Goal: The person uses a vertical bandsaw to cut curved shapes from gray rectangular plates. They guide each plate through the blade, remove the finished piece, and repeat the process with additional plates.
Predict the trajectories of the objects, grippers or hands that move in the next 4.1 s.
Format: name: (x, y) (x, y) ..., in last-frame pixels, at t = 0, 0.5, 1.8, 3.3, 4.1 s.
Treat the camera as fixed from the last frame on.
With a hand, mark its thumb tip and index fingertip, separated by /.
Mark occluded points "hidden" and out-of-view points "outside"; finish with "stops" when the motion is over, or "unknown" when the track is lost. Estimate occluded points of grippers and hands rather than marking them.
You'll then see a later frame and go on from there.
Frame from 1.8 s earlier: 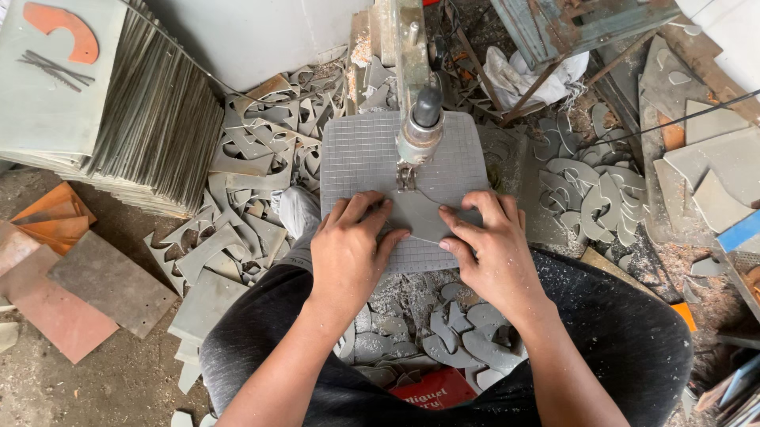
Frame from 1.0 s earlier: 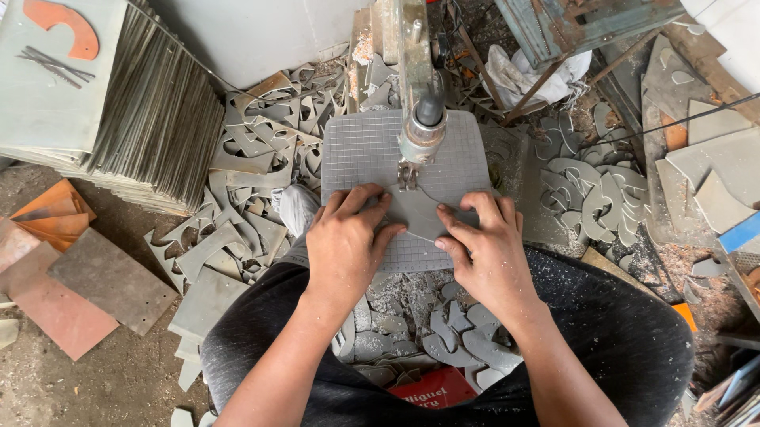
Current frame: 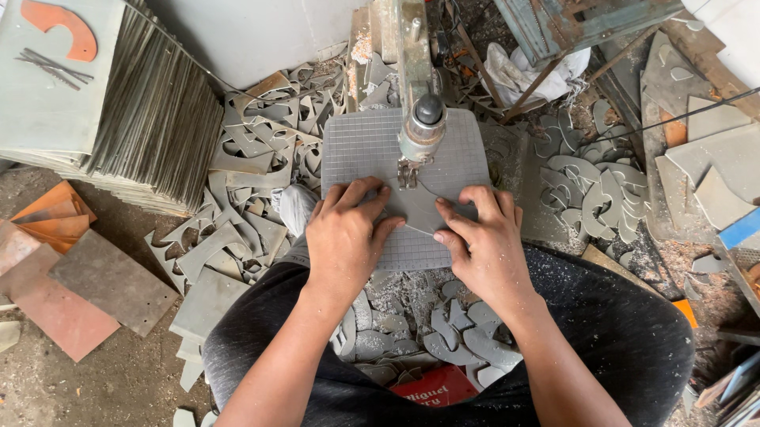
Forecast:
left hand: (400, 223)/(385, 192) (397, 220)/(386, 187) (395, 213)/(386, 178) (421, 214)/(383, 156) (416, 211)/(385, 165)
right hand: (440, 239)/(437, 210) (437, 237)/(437, 207) (429, 233)/(434, 201) (438, 236)/(451, 202) (431, 233)/(448, 206)

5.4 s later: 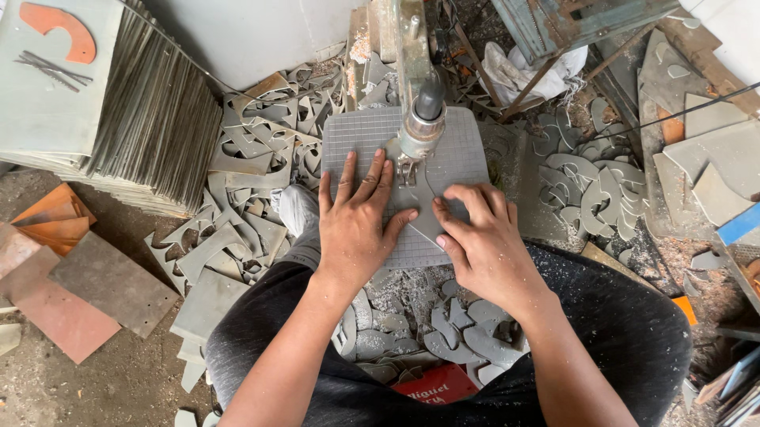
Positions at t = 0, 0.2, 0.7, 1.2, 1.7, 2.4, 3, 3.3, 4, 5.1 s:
gray plate cut to a curved shape: (413, 197) (413, 197) (413, 196) (413, 195) (409, 193) (406, 192) (407, 192) (408, 190) (403, 186) (408, 174)
left hand: (415, 215)/(386, 163) (415, 214)/(386, 162) (412, 213)/(388, 157) (409, 212)/(391, 155) (402, 208)/(392, 150) (399, 230)/(382, 191) (411, 231)/(382, 181) (411, 230)/(385, 179) (396, 225)/(383, 175) (374, 208)/(378, 172)
right hand: (442, 243)/(437, 211) (446, 238)/(435, 209) (448, 235)/(433, 208) (435, 238)/(431, 209) (424, 242)/(426, 208) (409, 242)/(421, 208) (438, 240)/(421, 208) (443, 211)/(434, 177) (442, 212)/(435, 182) (444, 220)/(434, 191)

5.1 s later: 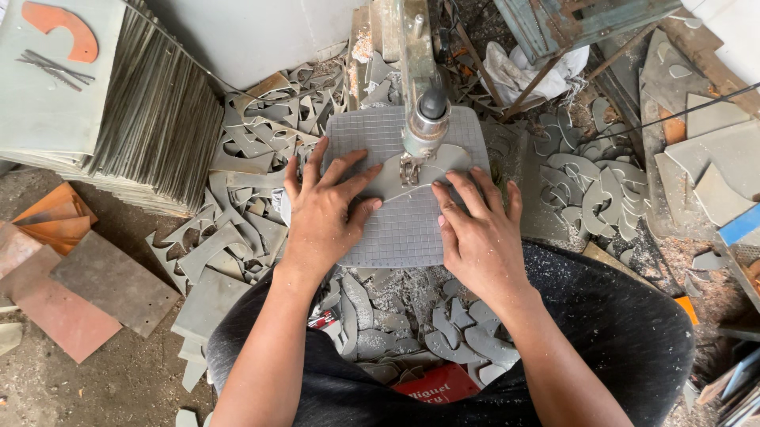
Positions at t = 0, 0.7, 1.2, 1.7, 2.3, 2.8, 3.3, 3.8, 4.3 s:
gray plate cut to a curved shape: (411, 173) (413, 169) (413, 167) (424, 156) (461, 162) hidden hidden hidden hidden
left hand: (377, 207)/(381, 171) (373, 196)/(372, 166) (373, 187)/(369, 162) (371, 165)/(368, 142) (360, 174)/(354, 149) (411, 362)/(416, 345) (401, 336)/(404, 319) (439, 323)/(426, 316) (456, 259)/(456, 236)
right hand: (447, 219)/(437, 190) (447, 222)/(436, 193) (444, 221)/(436, 193) (440, 217)/(436, 186) (458, 195)/(478, 181) (465, 205)/(494, 169) (467, 199)/(497, 163) (468, 198)/(497, 163) (492, 223)/(477, 210)

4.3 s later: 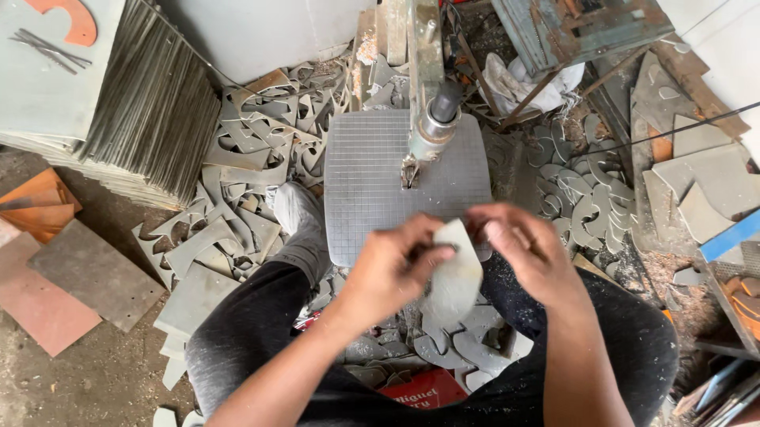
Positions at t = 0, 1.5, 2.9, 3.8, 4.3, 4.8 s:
gray plate with a wavy edge: (452, 275) (425, 218) (425, 203) stops
left hand: (453, 261)/(454, 239) (401, 237)/(394, 203) (405, 227)/(393, 207) (402, 222)/(393, 203) (402, 220)/(392, 200) (398, 216)/(390, 192)
right hand: (489, 228)/(474, 215) (444, 235)/(448, 204) (436, 223)/(447, 186) (434, 221)/(447, 189) stops

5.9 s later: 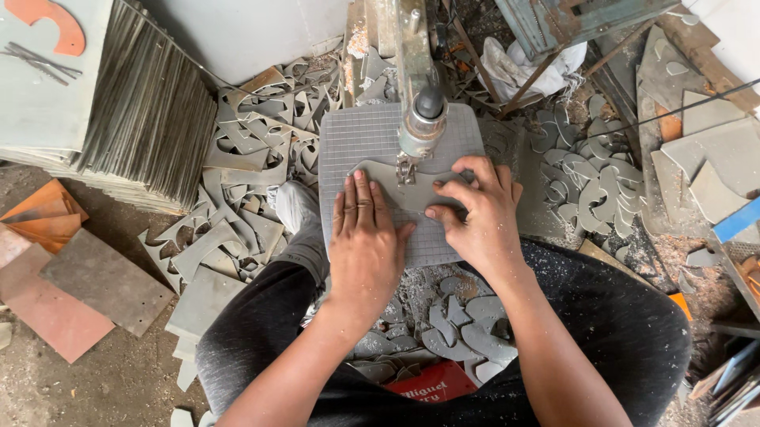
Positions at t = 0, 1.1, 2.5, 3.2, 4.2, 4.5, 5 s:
left hand: (406, 223)/(368, 182) (421, 214)/(370, 165) (412, 216)/(383, 141) (416, 223)/(383, 171) (410, 216)/(386, 156) (404, 214)/(386, 155) (400, 211)/(386, 161)
right hand: (431, 216)/(438, 198) (439, 219)/(436, 196) (436, 230)/(440, 204) (419, 232)/(432, 212) (425, 236)/(433, 199) (419, 234)/(430, 200) (412, 231)/(427, 197)

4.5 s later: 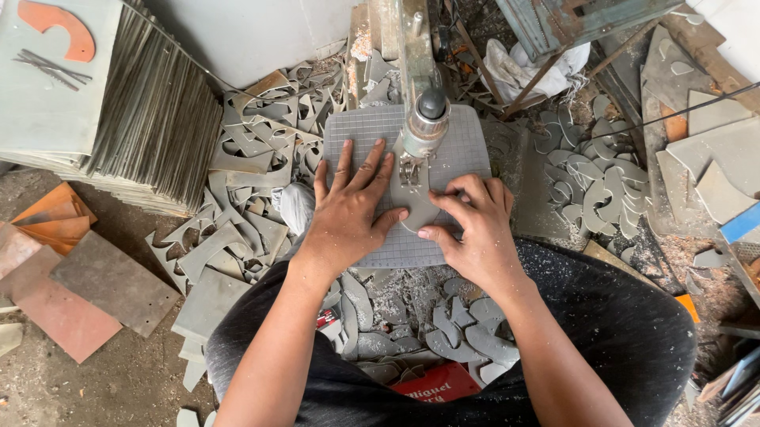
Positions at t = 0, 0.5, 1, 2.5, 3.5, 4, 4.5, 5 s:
gray plate with a wavy edge: (412, 186) (412, 184) (413, 183) (411, 177) (413, 169) (414, 167) (414, 163) (414, 160)
right hand: (420, 236)/(432, 201) (414, 233)/(429, 199) (410, 231)/(428, 199) (430, 215)/(428, 194) (437, 212)/(425, 188) (438, 213)/(424, 189) (438, 212)/(424, 185) (438, 210)/(426, 183)

